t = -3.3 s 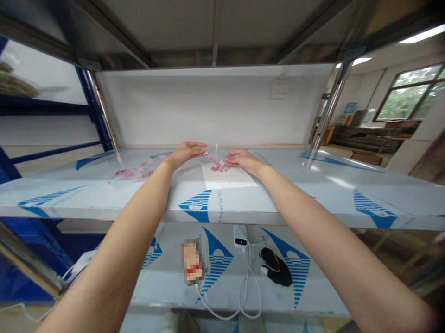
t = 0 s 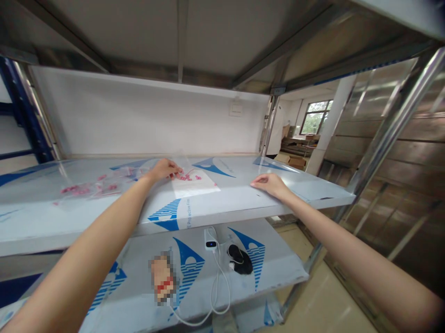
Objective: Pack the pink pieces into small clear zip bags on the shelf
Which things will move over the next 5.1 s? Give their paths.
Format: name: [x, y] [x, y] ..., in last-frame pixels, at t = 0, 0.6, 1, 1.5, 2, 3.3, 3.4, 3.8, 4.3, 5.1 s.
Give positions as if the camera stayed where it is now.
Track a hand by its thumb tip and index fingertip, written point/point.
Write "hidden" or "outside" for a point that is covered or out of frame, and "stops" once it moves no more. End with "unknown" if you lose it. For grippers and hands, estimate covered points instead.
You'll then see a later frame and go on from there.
small clear zip bag: [182, 166] [185, 166] [186, 167] [185, 167] [186, 167] [182, 158] [183, 157] [185, 157] [188, 156] [187, 153]
small pink piece: [252, 185] [214, 180] [210, 182] [213, 180] [210, 181] [188, 175] [188, 174] hidden hidden hidden
left hand: [183, 171]/[181, 174] [181, 168]/[181, 170] [182, 170]/[182, 171] [180, 171]/[182, 172] [179, 170]/[182, 171] [178, 164]/[178, 160] [178, 165]/[178, 160] [179, 165]/[179, 161] [183, 166]/[182, 169] [183, 164]/[182, 166]
right hand: [251, 184]/[252, 185] [217, 181]/[211, 182] [215, 183]/[208, 183] [216, 181]/[211, 181] [212, 182]/[208, 183] [188, 175]/[188, 175] [187, 175]/[188, 175] [195, 162]/[196, 167] [195, 164]/[195, 166] [197, 161]/[195, 161]

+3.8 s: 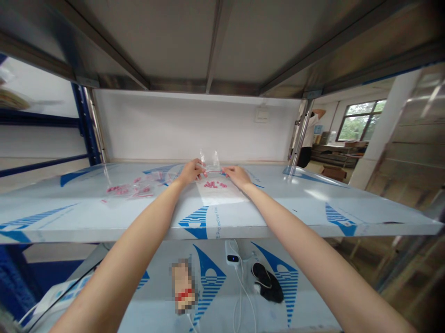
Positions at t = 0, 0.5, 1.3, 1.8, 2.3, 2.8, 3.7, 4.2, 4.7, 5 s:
small clear zip bag: [211, 164] [214, 163] [213, 160] [213, 159] [214, 160] [212, 163] [154, 179] hidden hidden hidden
left hand: [205, 171]/[205, 167] [209, 173]/[208, 175] [210, 171]/[209, 173] [214, 169]/[213, 172] [216, 171]/[216, 174] [218, 174]/[214, 179] [164, 170]/[164, 170] [168, 182]/[161, 176] unknown
right hand: [221, 169]/[221, 174] [221, 171]/[220, 173] [223, 168]/[221, 168] [221, 167]/[219, 167] [218, 170]/[217, 171] [217, 173]/[217, 175] [220, 174]/[215, 172] [220, 177]/[214, 177] stops

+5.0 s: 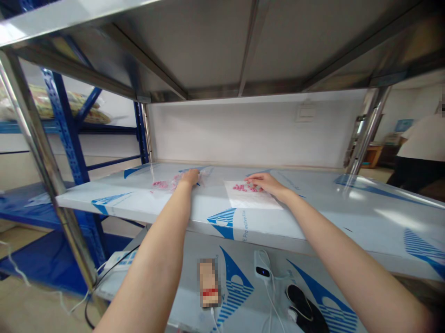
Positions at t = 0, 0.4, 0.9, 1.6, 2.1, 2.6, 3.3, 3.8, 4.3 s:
small clear zip bag: hidden [190, 175] [221, 162] [249, 167] [239, 167] [242, 172] [244, 174] stops
right hand: [250, 181]/[244, 182] [249, 182]/[244, 182] [247, 175]/[249, 162] [253, 164]/[251, 153] [244, 170]/[242, 158] [245, 170]/[247, 154] [243, 170]/[240, 164] [244, 170]/[242, 174] [251, 169]/[246, 170]

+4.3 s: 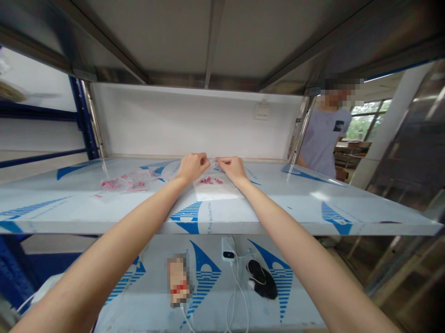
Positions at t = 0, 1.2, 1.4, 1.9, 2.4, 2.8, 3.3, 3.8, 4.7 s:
left hand: [206, 161]/[205, 166] [202, 158]/[205, 171] [203, 157]/[207, 169] [198, 166]/[197, 169] [197, 164]/[195, 167] [198, 164]/[196, 166] [196, 163]/[196, 165] [197, 165]/[199, 164] [198, 162]/[199, 160]
right hand: [216, 162]/[212, 163] [216, 164]/[211, 161] [216, 164]/[211, 161] [216, 172]/[211, 169] [220, 166]/[219, 166] [220, 165]/[217, 165] [218, 172]/[215, 171] stops

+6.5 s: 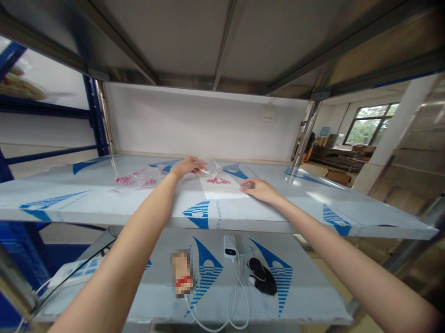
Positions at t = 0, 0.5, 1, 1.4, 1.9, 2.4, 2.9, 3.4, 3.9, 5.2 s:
small clear zip bag: [212, 169] [210, 168] [211, 167] [211, 167] [208, 166] [214, 169] [216, 157] stops
small pink piece: [242, 189] [244, 188] [244, 188] [230, 174] [221, 178] hidden hidden hidden hidden hidden
left hand: [205, 166]/[206, 165] [204, 167]/[206, 166] [203, 165]/[206, 164] [204, 165]/[206, 163] [203, 163]/[205, 163] [208, 165]/[211, 164] [215, 166]/[213, 169] [215, 168]/[213, 171] [215, 169]/[213, 171] [221, 171]/[217, 175]
right hand: [242, 190]/[242, 187] [244, 189]/[245, 190] [244, 189]/[244, 190] [228, 177]/[229, 178] [222, 179]/[220, 180] [225, 169]/[222, 172] [228, 163]/[226, 165] [225, 166]/[224, 167] [224, 168]/[224, 168] [222, 170]/[225, 173]

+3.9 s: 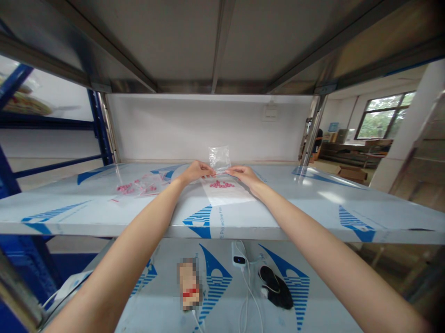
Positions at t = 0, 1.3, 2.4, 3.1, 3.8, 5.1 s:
small clear zip bag: [220, 160] [219, 162] [193, 167] [168, 178] hidden hidden
clear zip bag with pink pieces: [122, 198] [122, 198] [122, 198] [122, 198] [115, 199] [182, 151]
left hand: [216, 173]/[215, 175] [222, 175]/[219, 179] [198, 162]/[199, 163] [179, 177]/[178, 172] [118, 204]/[118, 175] [171, 149]/[171, 153]
right hand: [226, 171]/[225, 171] [223, 174]/[227, 177] [230, 169]/[226, 166] [235, 173]/[234, 159] [233, 176]/[233, 162] [233, 180]/[226, 171]

